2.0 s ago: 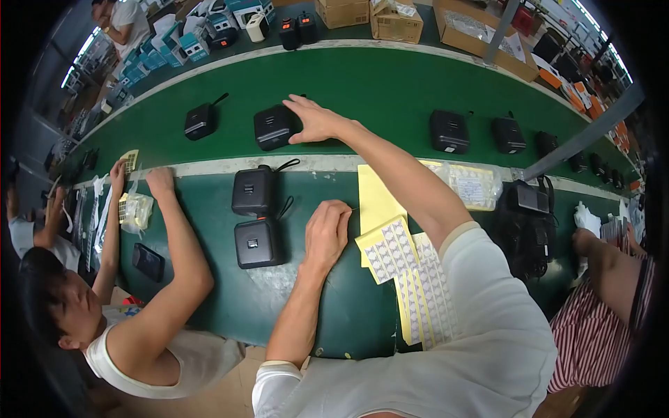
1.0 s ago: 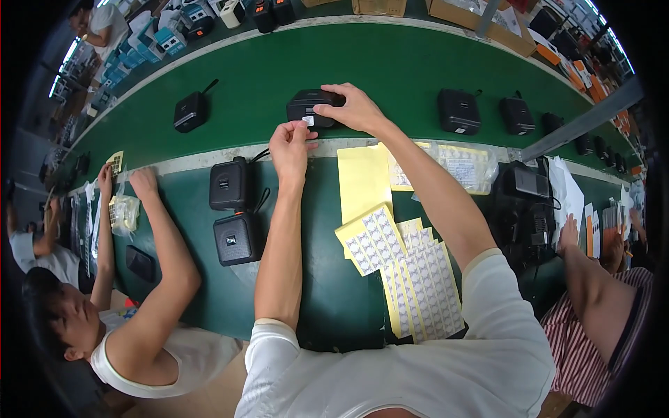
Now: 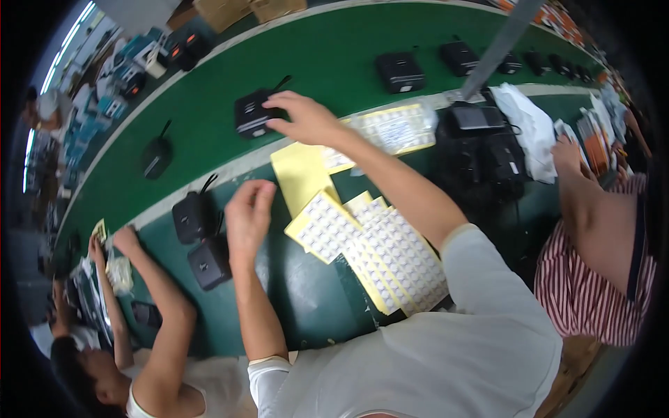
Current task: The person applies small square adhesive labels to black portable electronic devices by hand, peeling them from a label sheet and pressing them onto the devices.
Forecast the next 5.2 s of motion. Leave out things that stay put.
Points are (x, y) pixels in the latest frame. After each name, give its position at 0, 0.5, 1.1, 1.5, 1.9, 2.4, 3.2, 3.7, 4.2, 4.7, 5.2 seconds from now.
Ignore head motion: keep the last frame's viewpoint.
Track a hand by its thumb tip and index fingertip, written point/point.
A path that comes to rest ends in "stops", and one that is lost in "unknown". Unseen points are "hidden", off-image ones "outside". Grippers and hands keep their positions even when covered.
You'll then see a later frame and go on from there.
black portable speaker: (157, 157) (157, 157) (157, 157) (157, 157) (157, 157) (196, 134) (234, 121) (240, 118) (251, 115) (254, 110) (261, 103)
small yellow label sheet: (323, 227) (315, 227) (309, 229) (302, 234) (306, 246) stops
small white square label: hidden hidden hidden hidden (267, 211) (267, 210) (221, 138) (231, 134) (247, 132) (254, 132) hidden
left hand: (268, 187)/(266, 187) (295, 213)/(290, 206) (293, 212)/(289, 208) (285, 213)/(282, 212) (281, 210)/(278, 210) (280, 211)/(278, 210) (225, 135)/(230, 138) (233, 132)/(235, 138) (245, 135)/(251, 133) (253, 135)/(260, 133) (238, 184)/(238, 174)
right hand: (269, 125)/(266, 105) (315, 204)/(313, 193) (310, 201)/(313, 196) (308, 197)/(312, 184) (207, 143)/(193, 114) (199, 146)/(189, 112) (233, 126)/(236, 102) (243, 124)/(244, 99) (260, 123)/(249, 100) (265, 129)/(255, 93) (270, 120)/(260, 85)

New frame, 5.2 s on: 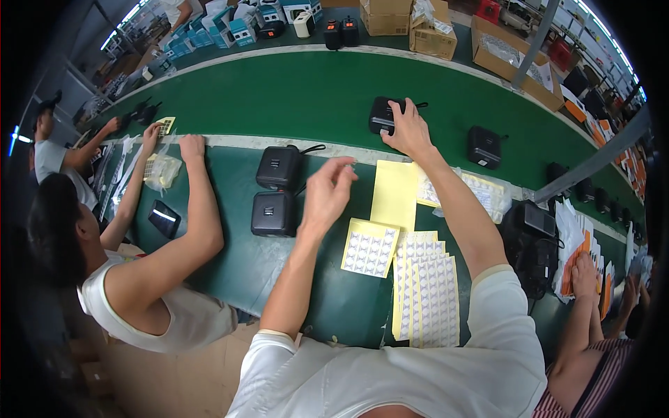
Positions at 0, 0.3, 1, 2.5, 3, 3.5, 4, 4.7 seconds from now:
black portable speaker: (388, 116) (490, 137) stops
black portable speaker: (279, 167) (281, 164) (372, 154) (373, 172) stops
left hand: (343, 167)/(346, 159) (300, 173)/(274, 144) (354, 136)/(355, 126) (359, 150)/(371, 146) (359, 152)/(370, 146) (356, 148)/(372, 144) (360, 151)/(369, 144) (361, 153)/(367, 142)
right hand: (384, 133)/(392, 101) (359, 145)/(371, 113) (387, 163)/(393, 128) (393, 187)/(390, 144) stops

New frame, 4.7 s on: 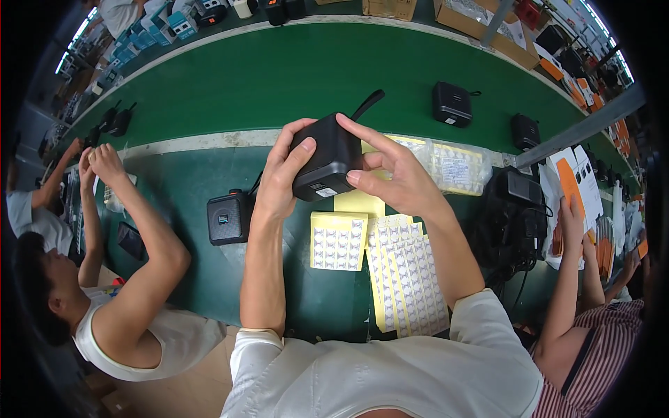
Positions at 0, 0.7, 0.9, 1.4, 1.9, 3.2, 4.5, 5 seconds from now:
left hand: (311, 139)/(318, 123) (308, 133)/(313, 120) (309, 134)/(314, 122) (306, 134)/(315, 122) (308, 135)/(314, 123) (305, 131)/(303, 118) (313, 131)/(313, 120) (288, 124)/(316, 121)
right hand: (353, 179)/(341, 122) (357, 170)/(348, 119) (358, 169)/(348, 118) (360, 168)/(347, 120) (357, 165)/(348, 120) (357, 158)/(349, 116) (355, 156)/(357, 143) (410, 95)/(416, 91)

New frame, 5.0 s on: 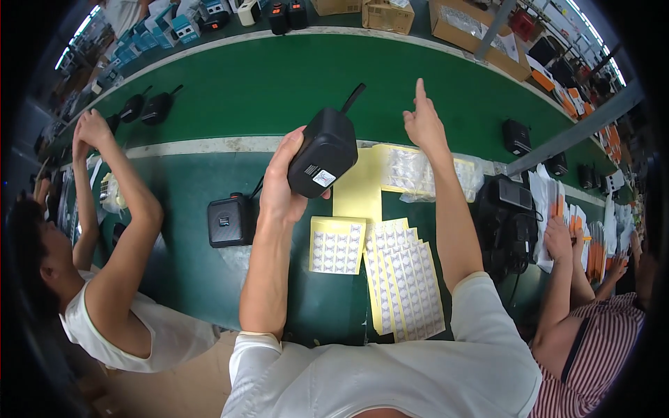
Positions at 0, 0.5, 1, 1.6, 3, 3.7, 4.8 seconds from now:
black portable speaker: (323, 154) (324, 152) (321, 152) (319, 150) (318, 147) (308, 99) (338, 100)
left hand: (292, 130)/(317, 127) (294, 128)/(310, 122) (304, 137)/(303, 121) (305, 138)/(298, 121) (315, 141)/(290, 117) (312, 89)/(293, 74) (331, 220)/(325, 212)
right hand: (405, 106)/(411, 102) (353, 163)/(347, 124) (356, 159)/(348, 129) (355, 161)/(349, 126) (373, 132)/(360, 133) (365, 141)/(365, 145) (340, 175)/(339, 168)

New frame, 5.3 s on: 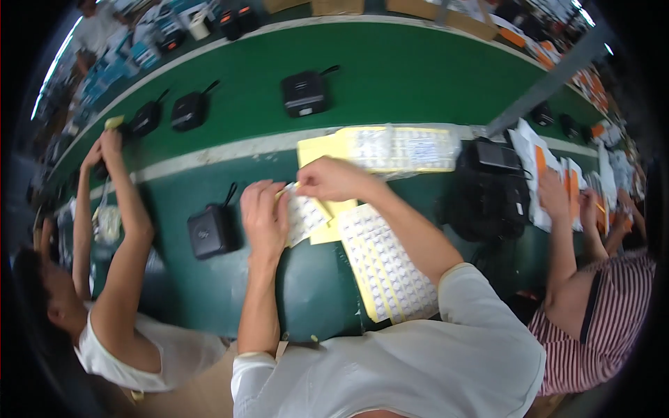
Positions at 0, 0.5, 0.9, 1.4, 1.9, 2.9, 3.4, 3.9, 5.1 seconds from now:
black portable speaker: (189, 111) (189, 111) (189, 111) (189, 111) (215, 104) (288, 123) (288, 125) (285, 128) (339, 83)
small yellow label sheet: (303, 214) (300, 222) (304, 218) (302, 225) (302, 225) (302, 225) (302, 225) (302, 225) (310, 197)
small white square label: hidden hidden hidden (282, 187) (286, 186) (284, 141) (285, 144) (283, 148) (340, 100)
left hand: (283, 196)/(278, 187) (275, 195)/(271, 194) (270, 195)/(268, 197) (278, 193)/(278, 194) (289, 195)/(285, 195) (278, 145)/(279, 147) (279, 146)/(280, 147) (282, 147)/(276, 151) (287, 185)/(285, 188)
right hand: (298, 193)/(309, 191) (291, 199)/(301, 197) (303, 193)/(313, 188) (252, 93)/(258, 97) (210, 98)/(238, 84) (303, 93)/(293, 107) (307, 95)/(295, 108) (304, 96)/(290, 111) (306, 181)/(310, 177)

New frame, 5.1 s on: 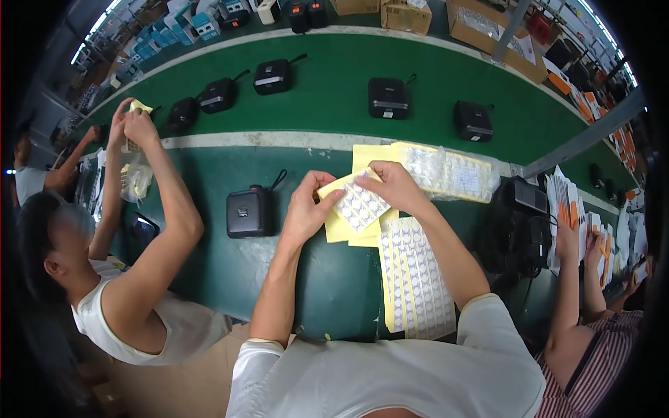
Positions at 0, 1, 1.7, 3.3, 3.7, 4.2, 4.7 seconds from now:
black portable speaker: (273, 76) (273, 76) (299, 73) (336, 103) (348, 107) (369, 96) (379, 98)
small yellow label sheet: (358, 201) (358, 209) (356, 217) (356, 217) (356, 217) (356, 217) (361, 220)
small white square label: hidden hidden (333, 179) (336, 117) (345, 118) (360, 113) (374, 114)
left hand: (338, 184)/(334, 186) (328, 189)/(326, 183) (327, 181)/(328, 180) (331, 113)/(332, 119) (341, 118)/(336, 124) (336, 151)/(330, 151) (343, 203)/(341, 198)
right hand: (356, 184)/(360, 181) (353, 183)/(360, 188) (312, 98)/(317, 57) (342, 112)/(352, 90) (352, 115)/(361, 91) (369, 113)/(375, 80) (383, 114)/(389, 81)

